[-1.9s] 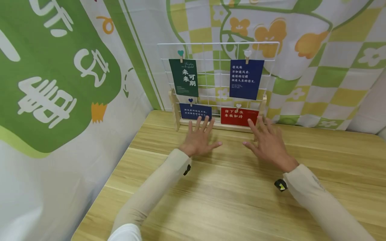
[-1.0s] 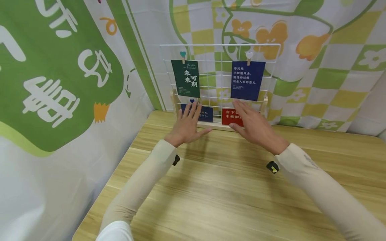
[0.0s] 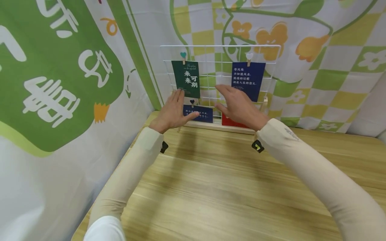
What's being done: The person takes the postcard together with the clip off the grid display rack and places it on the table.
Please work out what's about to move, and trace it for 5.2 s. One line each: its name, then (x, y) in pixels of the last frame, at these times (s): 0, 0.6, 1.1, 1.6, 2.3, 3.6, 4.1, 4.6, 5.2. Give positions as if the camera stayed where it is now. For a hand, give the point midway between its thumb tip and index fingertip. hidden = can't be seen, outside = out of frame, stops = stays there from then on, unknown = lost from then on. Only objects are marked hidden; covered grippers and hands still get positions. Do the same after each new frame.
left hand: (186, 102) (179, 96) (177, 91) (174, 86) (169, 83) (172, 83) (174, 81) (171, 81) (171, 82)
right hand: (209, 96) (200, 89) (192, 83) (189, 76) (181, 67) (177, 59) (177, 58) stops

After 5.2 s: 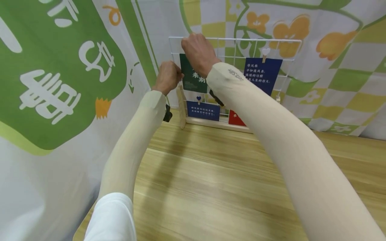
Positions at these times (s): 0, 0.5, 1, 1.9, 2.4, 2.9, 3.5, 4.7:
green postcard: (194, 74) (194, 74) (194, 74) (188, 82) (183, 90) (179, 100) (172, 112) (164, 136)
teal heart clip: hidden hidden (195, 53) (216, 65) (226, 75) (237, 88) (239, 107) (241, 130)
left hand: (177, 78) (177, 77) (174, 80) (169, 88) (164, 94) (159, 103) (153, 113) (147, 135)
right hand: (184, 50) (182, 44) (194, 50) (211, 61) (220, 72) (231, 85) (232, 103) (234, 126)

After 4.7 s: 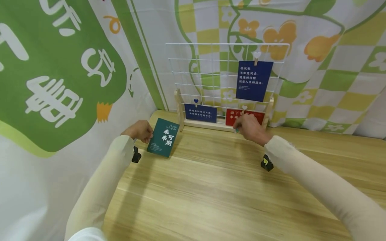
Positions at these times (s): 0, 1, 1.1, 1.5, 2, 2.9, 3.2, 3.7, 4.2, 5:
green postcard: (163, 137) (160, 147) (161, 147) (162, 148) (162, 149) (161, 151) (161, 152) (165, 157) stops
teal heart clip: (237, 130) (239, 145) stops
left hand: (146, 137) (143, 149) (144, 149) (144, 150) (145, 152) (145, 152) (145, 153) (146, 152) (149, 144) (176, 126)
right hand: (231, 127) (232, 140) (232, 140) (232, 141) (232, 142) (232, 141) (232, 141) (231, 141) (232, 135) (240, 117)

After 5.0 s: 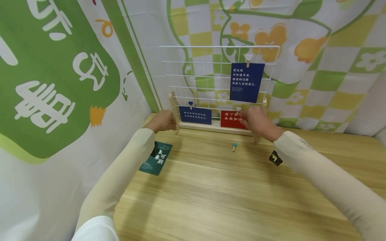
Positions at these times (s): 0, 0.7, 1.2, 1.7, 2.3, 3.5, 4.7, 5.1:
left hand: (171, 128) (197, 112) (203, 103) (208, 99) (215, 95) (222, 92) (224, 88) (222, 87)
right hand: (234, 119) (241, 80) (244, 65) (244, 56) (241, 57) (245, 63) (241, 58) (241, 56)

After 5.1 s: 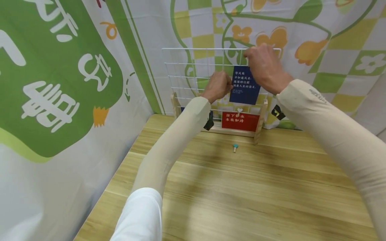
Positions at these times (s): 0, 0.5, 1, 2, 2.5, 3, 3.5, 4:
tall blue postcard: (245, 85) (245, 87) (240, 95) (219, 118) (212, 127) (205, 137) (201, 148) (197, 153)
white heart clip: hidden (250, 62) (255, 70) (265, 100) (266, 106) (265, 110) (261, 120) (258, 129)
left hand: (224, 89) (222, 92) (216, 99) (200, 120) (193, 128) (188, 137) (184, 147) (180, 152)
right hand: (243, 59) (246, 59) (250, 68) (255, 94) (258, 102) (256, 109) (253, 119) (250, 126)

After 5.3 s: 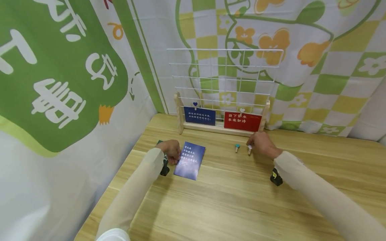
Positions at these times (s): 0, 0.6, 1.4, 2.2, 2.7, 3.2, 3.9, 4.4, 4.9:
left hand: (174, 159) (172, 161) (169, 160) (169, 158) (169, 158) (168, 159) (165, 152) (172, 141) (176, 130)
right hand: (243, 144) (242, 144) (243, 145) (243, 145) (243, 146) (243, 145) (243, 137) (231, 130) (215, 124)

